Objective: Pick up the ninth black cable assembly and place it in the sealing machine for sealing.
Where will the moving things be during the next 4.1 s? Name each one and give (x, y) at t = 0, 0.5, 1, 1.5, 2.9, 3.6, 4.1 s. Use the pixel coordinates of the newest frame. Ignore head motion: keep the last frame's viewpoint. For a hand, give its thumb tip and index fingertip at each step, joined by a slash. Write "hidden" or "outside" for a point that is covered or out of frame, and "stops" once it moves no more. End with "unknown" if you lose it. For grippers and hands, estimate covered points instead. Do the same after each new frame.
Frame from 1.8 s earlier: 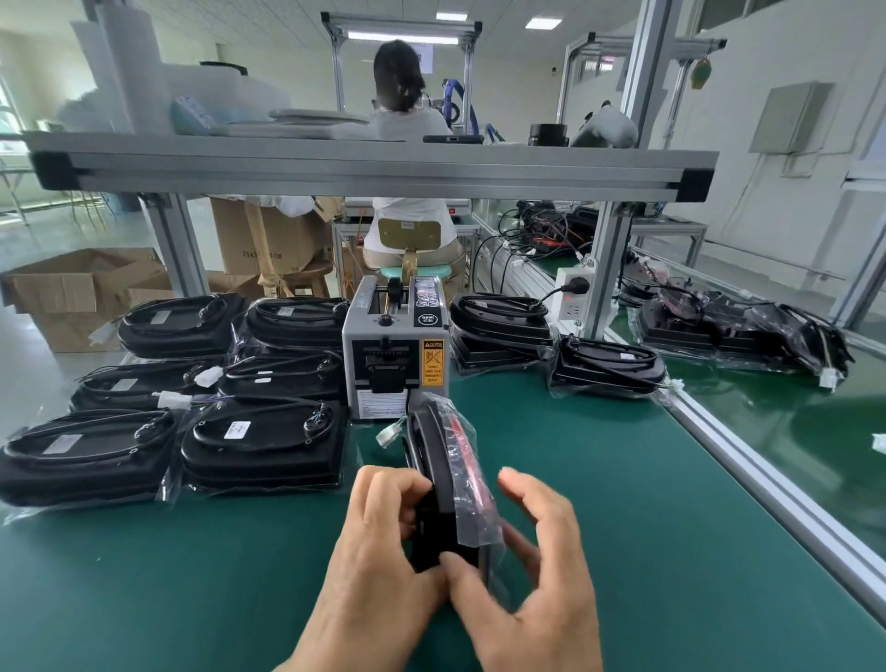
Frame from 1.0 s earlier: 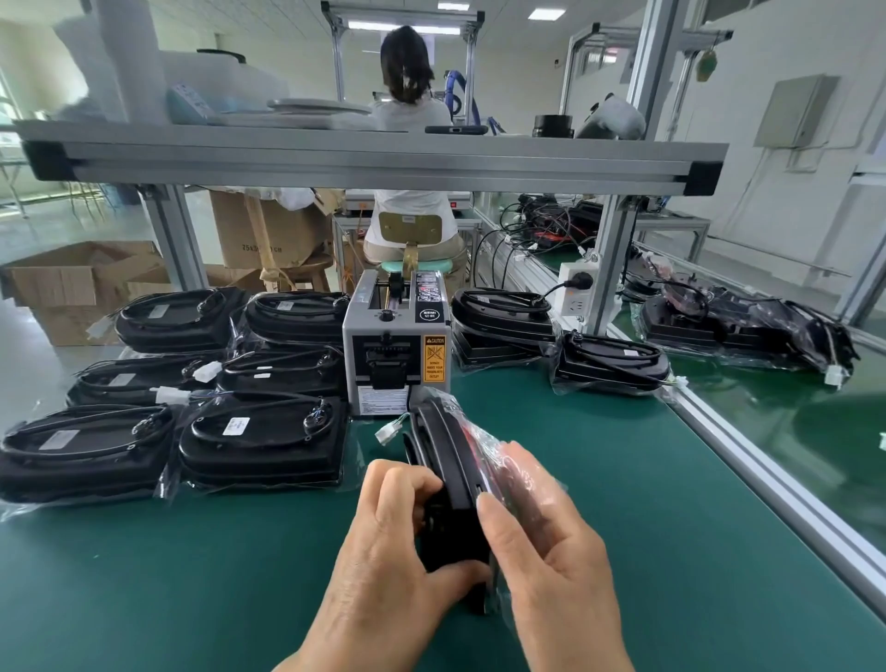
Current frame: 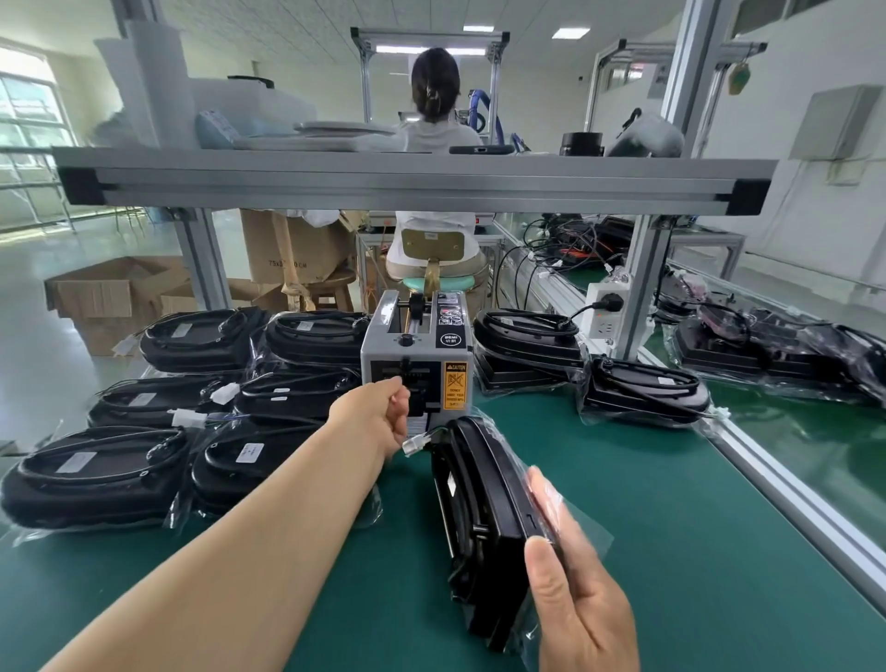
black cable assembly with plastic film: (487, 527) (489, 527) (498, 553) (494, 552) (493, 559) (488, 543) (493, 542)
left hand: (405, 384)/(406, 390) (404, 380)/(395, 379) (516, 483)/(494, 504) (534, 514)/(513, 525) (521, 490)/(480, 501) (529, 525)/(479, 500) (534, 526)/(484, 500)
right hand: (528, 557)/(530, 482) (528, 550)/(530, 480) (536, 548)/(526, 474) (524, 550)/(522, 480) (520, 548)/(515, 482) (530, 419)/(524, 422) (499, 434)/(509, 448)

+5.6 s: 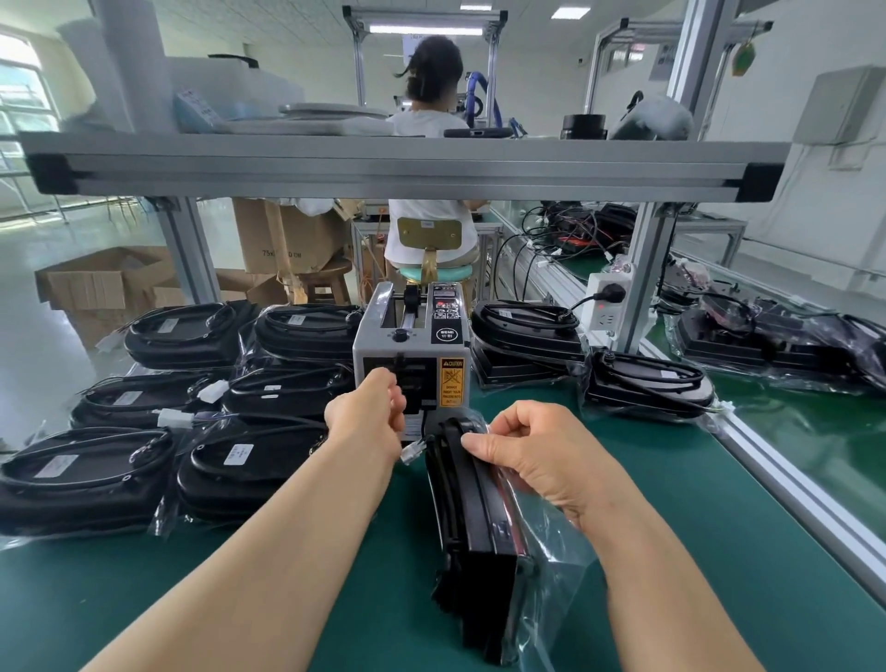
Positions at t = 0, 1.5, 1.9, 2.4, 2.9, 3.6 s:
left hand: (396, 383)/(390, 381) (478, 426)/(469, 434) (478, 430)/(464, 431) (477, 428)/(465, 418) (490, 418)/(463, 426) (482, 424)/(458, 426)
right hand: (456, 440)/(483, 442) (478, 453)/(494, 440) stops

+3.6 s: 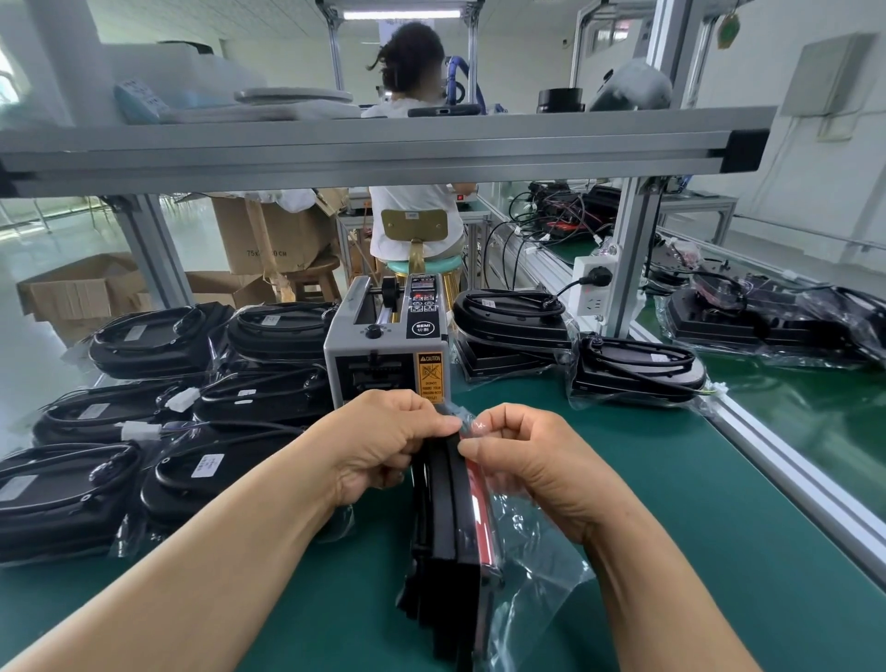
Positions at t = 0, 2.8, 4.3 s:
black cable assembly with plastic film: (451, 535) (332, 495) (258, 365)
left hand: (460, 422)/(434, 425) (157, 534)/(219, 457) (185, 359)/(185, 356)
right hand: (452, 454)/(467, 438) (404, 497)/(396, 450) (261, 406)/(309, 343)

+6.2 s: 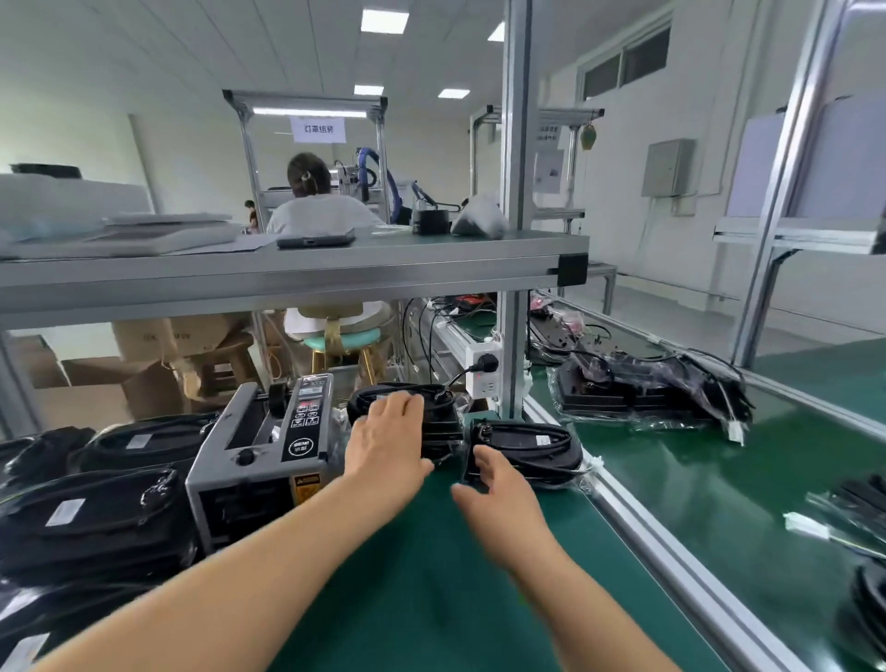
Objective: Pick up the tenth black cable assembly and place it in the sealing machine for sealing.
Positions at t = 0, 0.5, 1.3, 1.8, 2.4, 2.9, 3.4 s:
black cable assembly with plastic film: (415, 407) (418, 411) (454, 420) (384, 643) outside outside outside
left hand: (434, 457)/(418, 395) (404, 459)/(403, 382) (464, 462)/(440, 420) outside/(344, 647) outside outside (293, 655)/(301, 652)
right hand: (454, 485)/(472, 442) (443, 448)/(445, 442) (466, 403)/(465, 410) (572, 628)/(444, 553) outside/(335, 638) outside outside

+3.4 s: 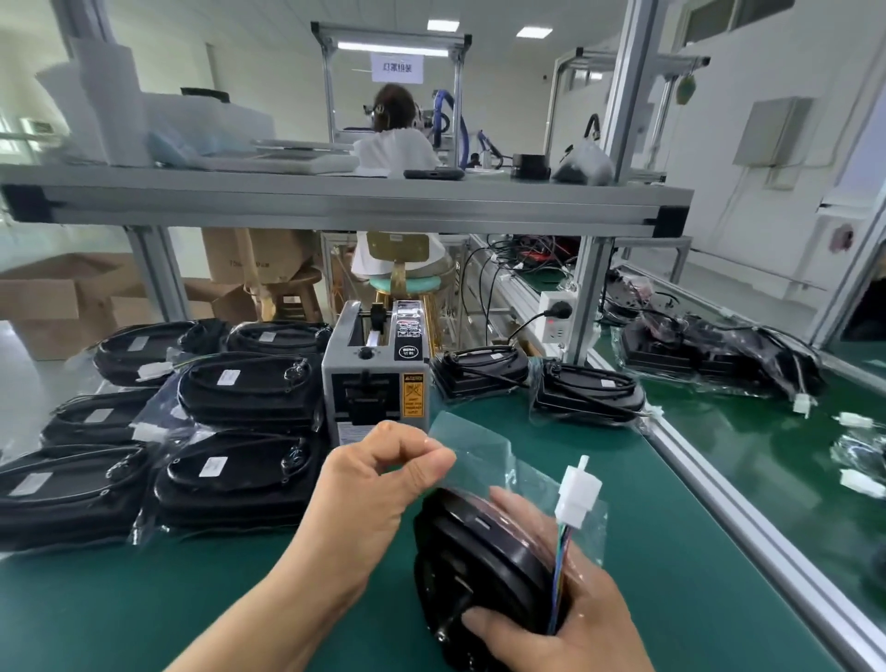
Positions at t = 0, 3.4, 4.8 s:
black cable assembly with plastic film: (487, 575) hidden (470, 569)

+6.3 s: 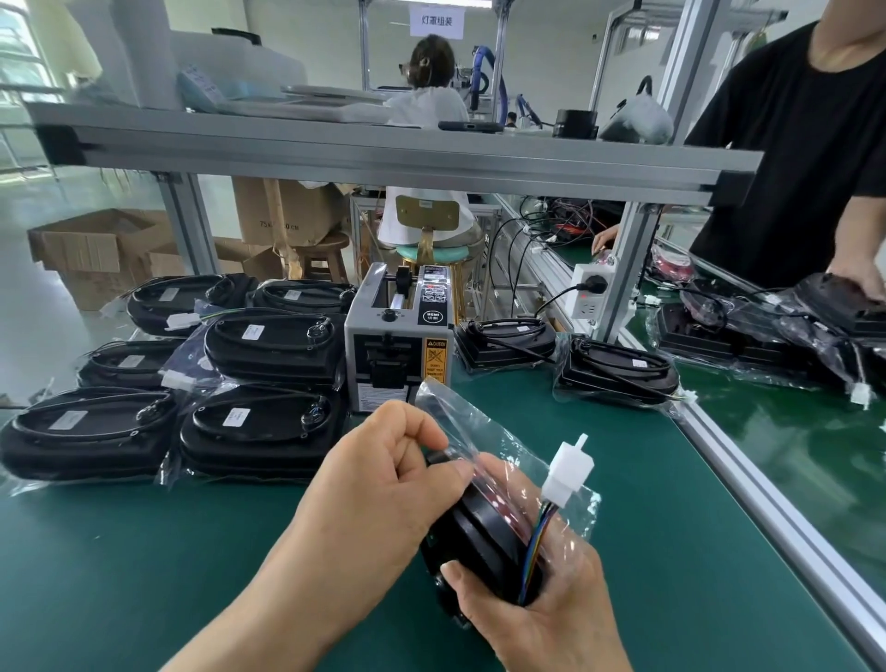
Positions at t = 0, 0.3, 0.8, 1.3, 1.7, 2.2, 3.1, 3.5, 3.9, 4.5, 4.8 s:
black cable assembly with plastic film: (483, 538) (483, 541) (480, 538) (467, 502) (441, 494) (462, 498) (469, 512) (471, 515) (472, 510) (470, 510) (476, 516)
left hand: (473, 467)/(452, 442) (488, 503)/(452, 447) (474, 470)/(445, 455) (469, 483)/(427, 469) (452, 522)/(421, 456) (471, 628)/(453, 533) (474, 607)/(460, 595) (378, 382)/(386, 391) (388, 356)/(390, 365) (411, 372)/(404, 377) (486, 480)/(453, 493)
right hand: (450, 584)/(470, 473) (451, 577)/(473, 470) (448, 581)/(473, 468) (423, 527)/(472, 441) (421, 572)/(478, 450) (437, 660)/(512, 465) (445, 588)/(487, 496) (441, 595)/(504, 504) (438, 583)/(502, 497) (438, 579)/(504, 496) (452, 595)/(503, 490)

